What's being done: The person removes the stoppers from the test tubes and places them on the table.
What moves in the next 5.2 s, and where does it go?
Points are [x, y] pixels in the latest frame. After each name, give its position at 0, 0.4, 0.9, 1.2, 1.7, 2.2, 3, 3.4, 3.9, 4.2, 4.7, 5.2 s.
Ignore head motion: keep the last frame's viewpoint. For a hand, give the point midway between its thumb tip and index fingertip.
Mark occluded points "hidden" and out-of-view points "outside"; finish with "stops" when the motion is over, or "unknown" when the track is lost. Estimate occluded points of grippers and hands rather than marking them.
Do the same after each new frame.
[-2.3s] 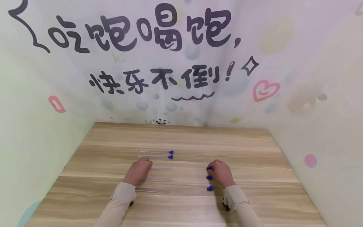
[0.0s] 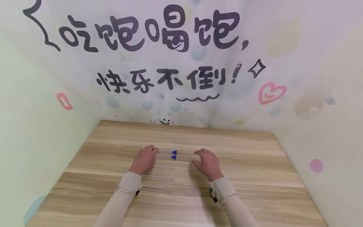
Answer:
clear test tube: [158, 156] [158, 156] [158, 156] [158, 157] [158, 158] [160, 158] [172, 156] [176, 157] [179, 160] [179, 160] [177, 159] [176, 158]
blue stopper: [174, 157] [174, 157] [174, 157] [174, 158] [173, 160] [176, 158] [189, 157] [192, 158] [197, 163] [196, 162] [195, 160] [194, 158]
left hand: [154, 154] [155, 155] [153, 155] [153, 156] [152, 157] [153, 156] [164, 154] [167, 155] stops
right hand: [193, 157] [191, 157] [187, 158] [186, 158] [186, 158] [185, 159] [188, 157] [191, 160] [195, 163] [195, 163] [194, 161] [194, 160]

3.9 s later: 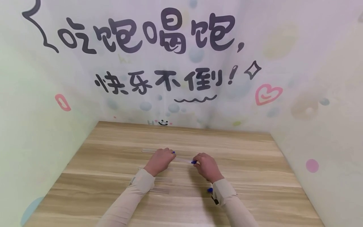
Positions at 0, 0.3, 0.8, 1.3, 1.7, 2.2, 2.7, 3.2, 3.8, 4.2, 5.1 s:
clear test tube: [177, 160] [176, 160] [175, 160] [174, 158] [173, 158] [167, 157] [158, 159] stops
blue stopper: [194, 163] [193, 163] [192, 160] [192, 159] [193, 158] [200, 158] [208, 159] [210, 163] stops
left hand: [169, 158] [169, 157] [168, 157] [167, 156] [167, 156] [162, 155] [154, 156] [152, 158] [154, 156] [155, 155] [157, 147]
right hand: [193, 163] [193, 163] [192, 161] [191, 160] [192, 159] [198, 159] [207, 160] [209, 164] [209, 163] [209, 160] [200, 148]

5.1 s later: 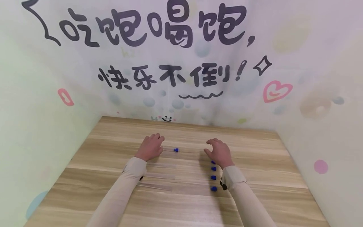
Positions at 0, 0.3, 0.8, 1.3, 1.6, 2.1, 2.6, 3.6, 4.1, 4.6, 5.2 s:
clear test tube: [163, 149] [163, 149] [163, 149] [163, 149] [162, 146] [168, 144] [175, 143] [179, 144] [179, 142] [178, 142] [174, 141]
blue stopper: [176, 150] [176, 150] [176, 150] [176, 150] [177, 149] [183, 146] [192, 145] [196, 146] [198, 144] [197, 143] [206, 141]
left hand: [161, 144] [162, 143] [158, 143] [155, 144] [155, 145] [160, 143] [169, 141] [173, 142] [173, 141] [173, 140] [168, 139]
right hand: [205, 146] [199, 145] [192, 146] [188, 146] [188, 146] [187, 146] [191, 146] [196, 146] [196, 145] [196, 144] [204, 142]

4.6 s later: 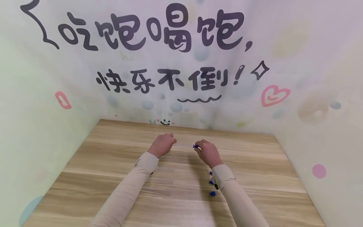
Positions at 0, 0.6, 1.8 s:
clear test tube: [176, 146] [172, 145] [161, 151]
blue stopper: [196, 146] [204, 145] [212, 156]
left hand: [171, 143] [167, 142] [156, 148]
right hand: [194, 147] [203, 145] [211, 156]

